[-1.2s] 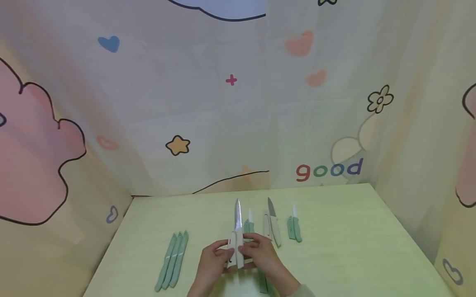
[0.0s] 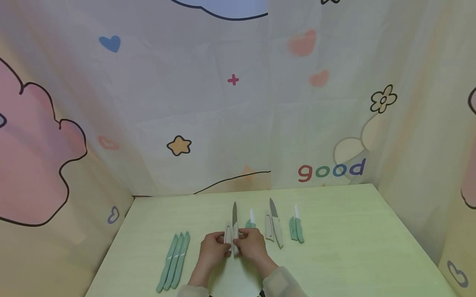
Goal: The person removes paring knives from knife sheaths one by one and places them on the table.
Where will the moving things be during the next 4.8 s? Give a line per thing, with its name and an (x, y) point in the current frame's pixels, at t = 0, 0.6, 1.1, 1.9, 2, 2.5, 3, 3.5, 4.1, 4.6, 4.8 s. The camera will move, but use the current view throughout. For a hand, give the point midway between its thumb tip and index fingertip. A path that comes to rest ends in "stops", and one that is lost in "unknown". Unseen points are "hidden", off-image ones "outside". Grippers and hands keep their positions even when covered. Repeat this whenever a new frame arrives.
green-handled white paring knife: (181, 260) (181, 260) (181, 260) (181, 260) (181, 260) (181, 260) (189, 261) (190, 263) (196, 259) (206, 256) (209, 255)
green knife sheath: (185, 243) (185, 243) (185, 243) (185, 243) (185, 243) (185, 243) (191, 245) (191, 245) (192, 239) (203, 235) (205, 233)
left hand: (229, 233) (229, 232) (229, 232) (218, 240) (212, 243) (193, 254) (194, 259) (193, 256) (196, 247) (208, 246) (212, 245)
right hand: (238, 229) (236, 229) (237, 232) (227, 234) (220, 240) (207, 251) (201, 255) (201, 256) (206, 251) (214, 246) (217, 244)

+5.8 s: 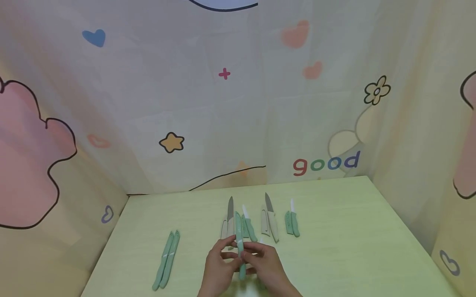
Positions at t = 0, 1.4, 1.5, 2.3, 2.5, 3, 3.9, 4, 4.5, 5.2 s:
green-handled white paring knife: (240, 247) (260, 265) (260, 266) (262, 266) (262, 266) (262, 267) (261, 274) (259, 277) (267, 273) (282, 262)
green knife sheath: (239, 225) (257, 240) (257, 241) (259, 242) (259, 242) (259, 242) (255, 237) (253, 234) (251, 244) (274, 265)
left hand: (242, 240) (256, 230) (257, 230) (258, 230) (259, 231) (259, 231) (255, 226) (253, 224) (251, 231) (273, 250)
right hand: (241, 241) (259, 256) (259, 257) (262, 258) (262, 259) (263, 261) (262, 271) (261, 274) (267, 269) (281, 254)

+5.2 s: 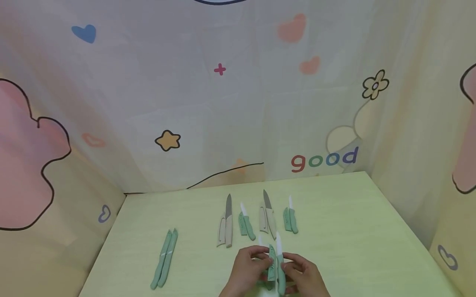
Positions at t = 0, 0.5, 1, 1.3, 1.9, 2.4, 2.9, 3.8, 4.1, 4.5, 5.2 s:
green-handled white paring knife: (280, 260) (289, 257) stops
green knife sheath: (272, 262) (284, 265) (285, 263) (286, 262) (286, 260) (286, 260) (286, 267) stops
left hand: (271, 248) (281, 250) (281, 250) (283, 255) (284, 255) (284, 255) (280, 249) (233, 251) (213, 255) (187, 260) (179, 265)
right hand: (280, 252) (288, 248) (293, 250) (292, 250) (291, 250) (292, 249) (288, 245) (238, 245) (224, 246) (204, 252) (184, 258)

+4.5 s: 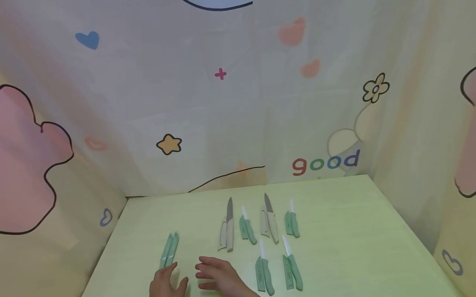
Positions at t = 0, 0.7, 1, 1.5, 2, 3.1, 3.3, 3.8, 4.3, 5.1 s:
green-handled white paring knife: (170, 261) (170, 261) (169, 262) (171, 263) (173, 263) (187, 260) (194, 261) (213, 261) (227, 262) (245, 264)
green knife sheath: (174, 243) (174, 243) (174, 243) (173, 245) (176, 244) (184, 239) (191, 238) (210, 239) (224, 239) (243, 242)
left hand: (187, 264) (180, 269) (179, 269) (178, 267) (175, 262) (192, 260) (201, 260) (219, 261) (232, 262) (246, 257)
right hand: (204, 255) (185, 262) (182, 261) (179, 263) (183, 260) (195, 257) (201, 256) (216, 259) (229, 260) (246, 262)

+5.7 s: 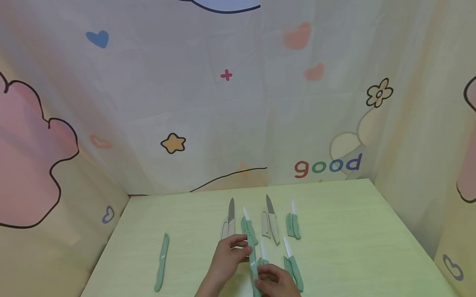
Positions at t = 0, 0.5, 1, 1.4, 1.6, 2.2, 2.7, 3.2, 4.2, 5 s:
green-handled white paring knife: (254, 270) (257, 271) (258, 271) (258, 274) (258, 275) (257, 280) (257, 284) (261, 280) (263, 263) (262, 258)
green knife sheath: (251, 248) (255, 249) (256, 249) (255, 248) (254, 247) (251, 244) (248, 241) (246, 245) (255, 262) (255, 269)
left hand: (251, 236) (256, 238) (256, 237) (255, 237) (254, 236) (251, 233) (246, 230) (246, 234) (255, 248) (256, 255)
right hand: (254, 269) (258, 269) (260, 272) (259, 276) (259, 277) (260, 282) (262, 289) (262, 281) (262, 260) (261, 253)

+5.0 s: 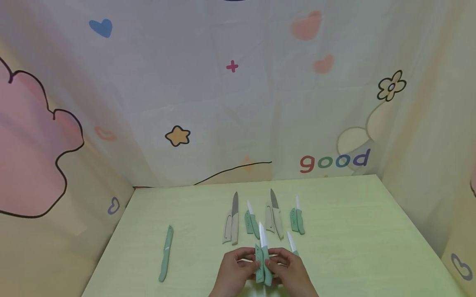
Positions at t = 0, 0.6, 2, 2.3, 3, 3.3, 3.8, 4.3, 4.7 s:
green-handled white paring knife: (266, 252) (255, 260) (246, 263) (245, 263) (246, 263) (246, 262) stops
green knife sheath: (259, 263) (250, 272) (240, 269) stops
left hand: (260, 250) (251, 259) (240, 260) (240, 260) (240, 258) (238, 257) (226, 255) (204, 261) (186, 260)
right hand: (265, 248) (256, 258) (247, 261) (247, 261) (247, 261) (249, 260) (232, 259) (210, 263) (193, 263)

